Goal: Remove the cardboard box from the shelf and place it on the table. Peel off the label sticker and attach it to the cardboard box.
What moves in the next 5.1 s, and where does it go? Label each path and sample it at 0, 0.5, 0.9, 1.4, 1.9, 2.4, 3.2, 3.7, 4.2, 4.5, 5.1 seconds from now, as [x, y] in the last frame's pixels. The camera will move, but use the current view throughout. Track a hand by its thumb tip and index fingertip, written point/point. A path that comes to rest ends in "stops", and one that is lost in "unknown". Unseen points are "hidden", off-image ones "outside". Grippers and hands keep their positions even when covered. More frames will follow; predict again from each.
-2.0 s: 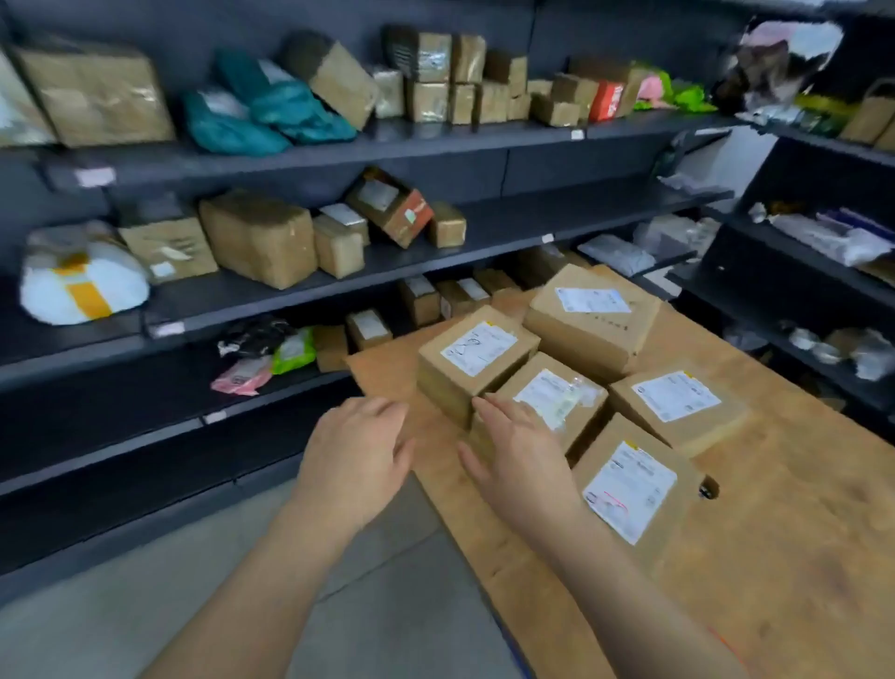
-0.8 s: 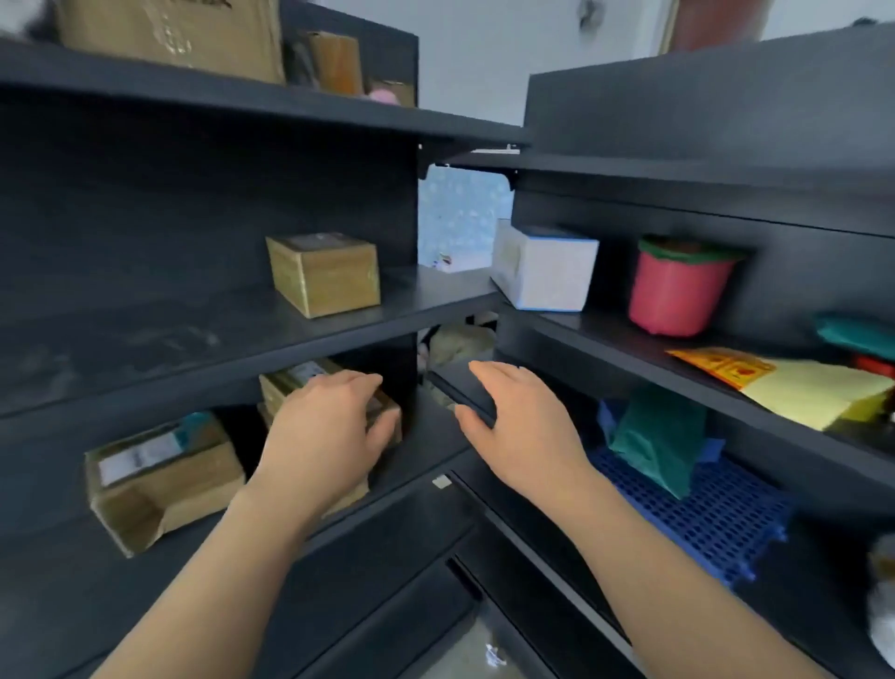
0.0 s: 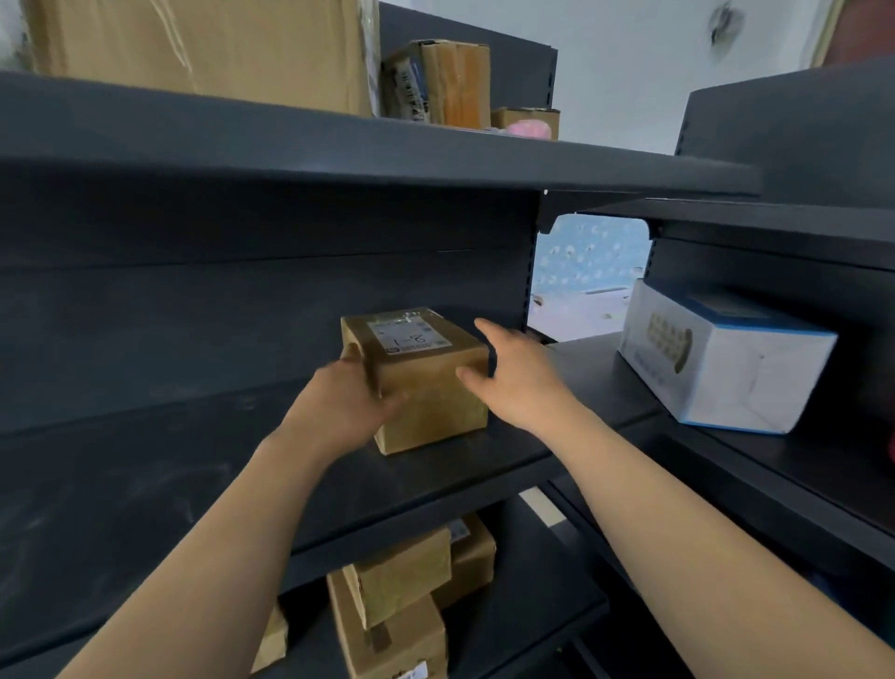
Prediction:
small cardboard box marked 1-8: [417, 378] [452, 395] [683, 553] hidden hidden hidden hidden hidden hidden hidden hidden
left hand: [404, 392]/[371, 356] [440, 418]/[417, 367] [646, 592]/[607, 477] unknown
right hand: [457, 366]/[477, 313] [482, 394]/[500, 339] [737, 574]/[762, 469] unknown

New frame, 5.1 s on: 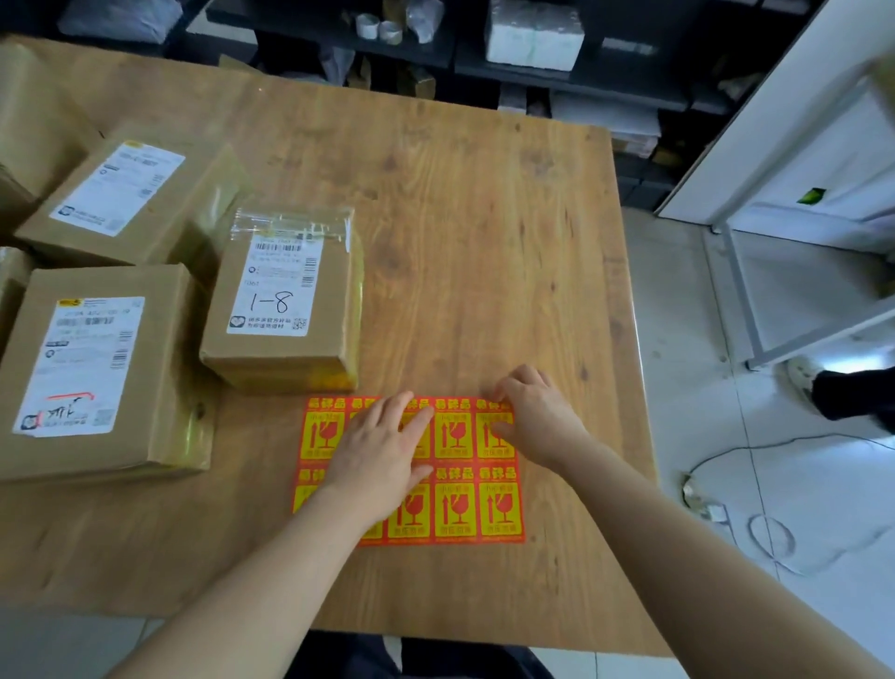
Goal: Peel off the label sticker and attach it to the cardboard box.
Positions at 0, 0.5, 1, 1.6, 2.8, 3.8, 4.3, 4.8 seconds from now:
sheet of red and yellow fragile stickers: [411, 469] [386, 514] [390, 528] [373, 530] [344, 540] [337, 534] [346, 530] [361, 538]
single red and yellow fragile sticker: [495, 428] [495, 428] [495, 428] [495, 428] [443, 505] [436, 498] [441, 462] [465, 451]
left hand: [434, 457]/[431, 395] [437, 423]/[436, 416] [424, 424]/[428, 430] [427, 444]/[425, 434] [415, 437]/[416, 456] [406, 451]/[409, 440] [390, 437]/[400, 437] [383, 439]/[396, 442]
right hand: [487, 420]/[486, 390] [470, 433]/[462, 417] [447, 438]/[438, 430] [437, 451]/[430, 440] [428, 466]/[422, 454] [436, 469]/[435, 467] [461, 457]/[461, 458] [487, 433]/[492, 430]

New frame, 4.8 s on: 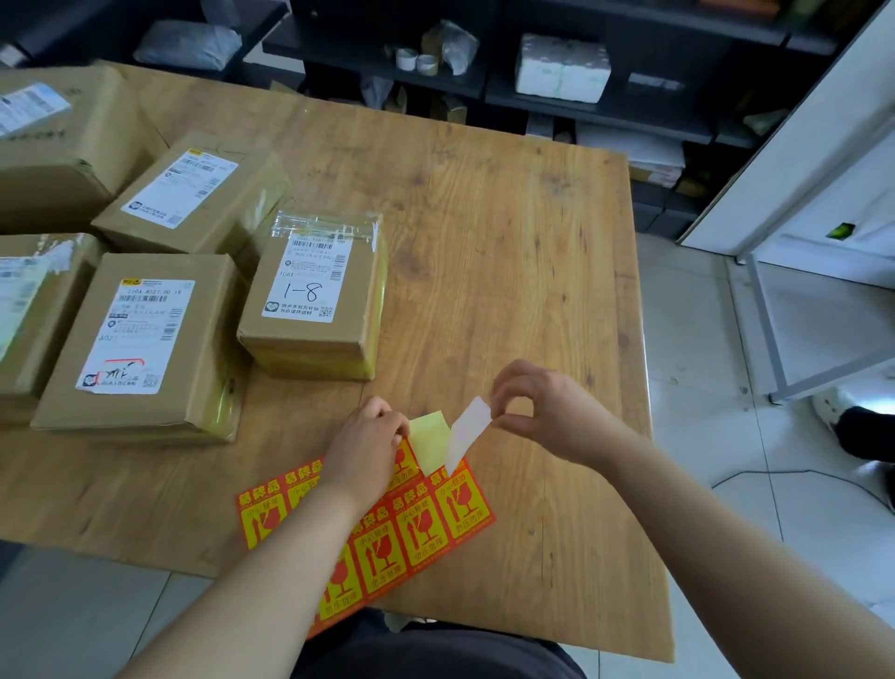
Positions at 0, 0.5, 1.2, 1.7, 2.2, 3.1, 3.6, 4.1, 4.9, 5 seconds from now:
sheet of red and yellow fragile stickers: [366, 521] [386, 509] stops
single red and yellow fragile sticker: [467, 433] [476, 408] [384, 342] [284, 284] [264, 290] [224, 266] stops
left hand: [394, 426]/[406, 430] [433, 398]/[435, 405] [384, 345]/[382, 352] [310, 303]/[315, 316] [297, 299]/[296, 317] [265, 287]/[254, 311] [268, 293]/[254, 315] stops
right hand: [490, 422]/[495, 420] [499, 374]/[498, 377] [417, 319]/[428, 281] [356, 305]/[360, 330] [342, 311]/[354, 341] [302, 294]/[314, 319] [307, 296]/[323, 318] stops

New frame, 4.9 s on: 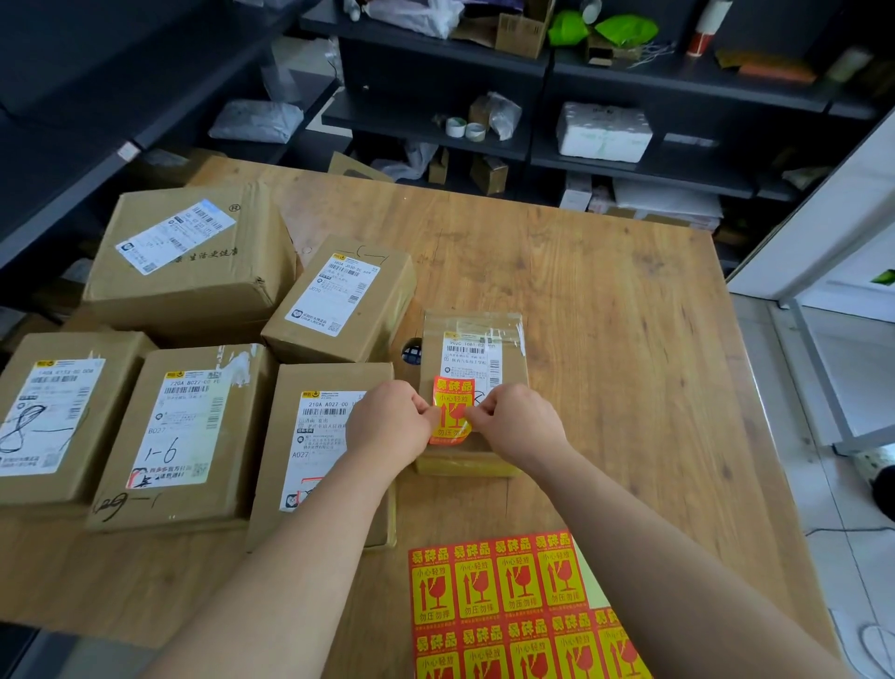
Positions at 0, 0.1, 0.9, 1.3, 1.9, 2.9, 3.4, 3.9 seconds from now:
single red and yellow fragile sticker: [452, 410] [451, 410] [451, 417] [451, 413] [451, 409] [503, 329] stops
left hand: [438, 402]/[425, 426] [438, 403]/[425, 426] [434, 412]/[423, 435] [434, 406]/[424, 430] [434, 402]/[424, 426] [490, 326]/[476, 341] stops
right hand: [463, 405]/[492, 425] [464, 405]/[492, 426] [463, 411]/[485, 431] [467, 409]/[486, 431] [463, 406]/[485, 429] [517, 334]/[525, 346] stops

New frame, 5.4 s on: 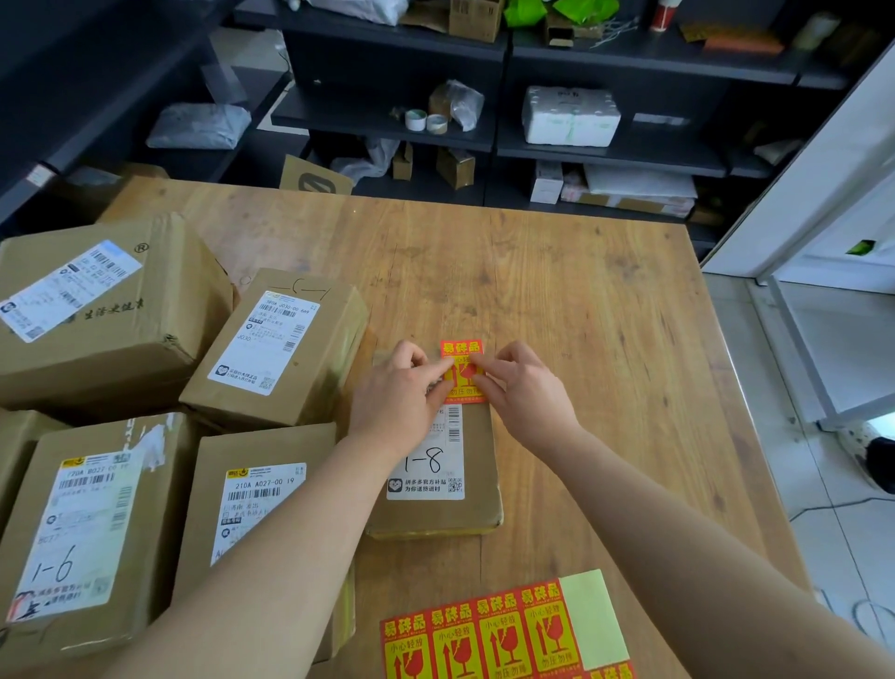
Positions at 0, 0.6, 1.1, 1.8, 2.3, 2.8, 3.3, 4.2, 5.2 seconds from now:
small cardboard box marked 1-8: [434, 448] [434, 448] [434, 448] [434, 448] [434, 448] [433, 456] [478, 377] [505, 295] [502, 302]
single red and yellow fragile sticker: [463, 371] [463, 374] [463, 373] [462, 374] [458, 386] [464, 388] [505, 305] [529, 238] [524, 238]
cardboard box with red-marked shipping label: [262, 532] [262, 532] [262, 532] [262, 532] [262, 532] [262, 532] [262, 532] [262, 532] [290, 569]
left hand: [450, 380]/[451, 354] [456, 380]/[455, 332] [456, 384]/[440, 333] [439, 368]/[440, 333] [441, 415]/[446, 369] [412, 471]/[389, 430] [468, 400]/[424, 361] [483, 308]/[462, 298] [251, 655]/[227, 618]
right hand: [474, 375]/[471, 355] [472, 373]/[472, 336] [471, 377]/[474, 343] [479, 380]/[477, 338] [469, 413]/[468, 367] [479, 463]/[493, 454] [525, 384]/[546, 395] [534, 295]/[545, 294] [322, 617]/[353, 565]

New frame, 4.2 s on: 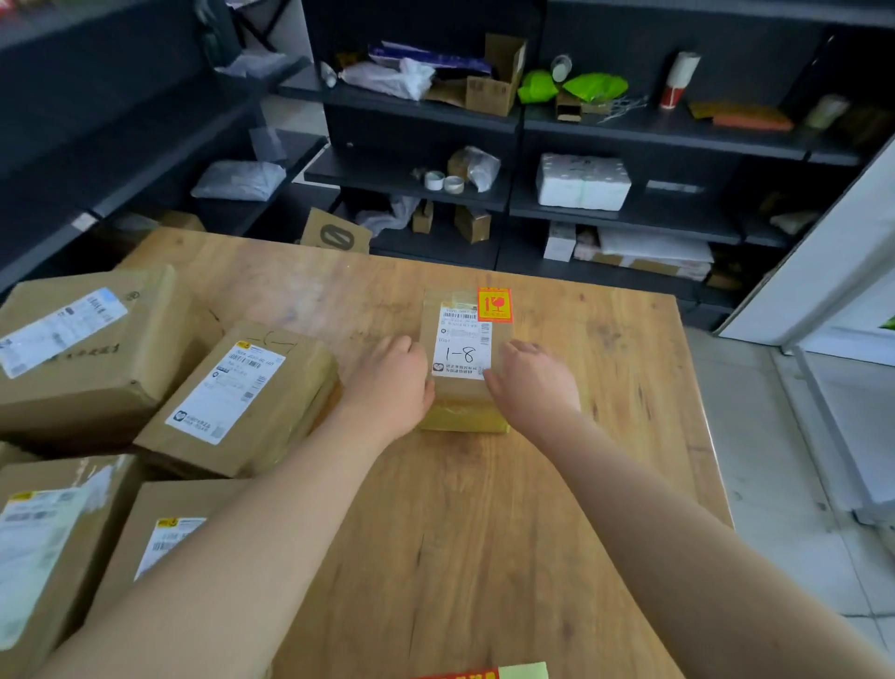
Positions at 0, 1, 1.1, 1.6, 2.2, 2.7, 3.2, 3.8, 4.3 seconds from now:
cardboard box with red-marked shipping label: [175, 560] [198, 633] [204, 654] [196, 658] stops
left hand: [434, 372]/[416, 361] outside outside outside outside outside outside outside outside
right hand: [489, 362]/[502, 361] outside/[258, 637] outside/[264, 662] outside/[416, 665] outside outside outside outside outside

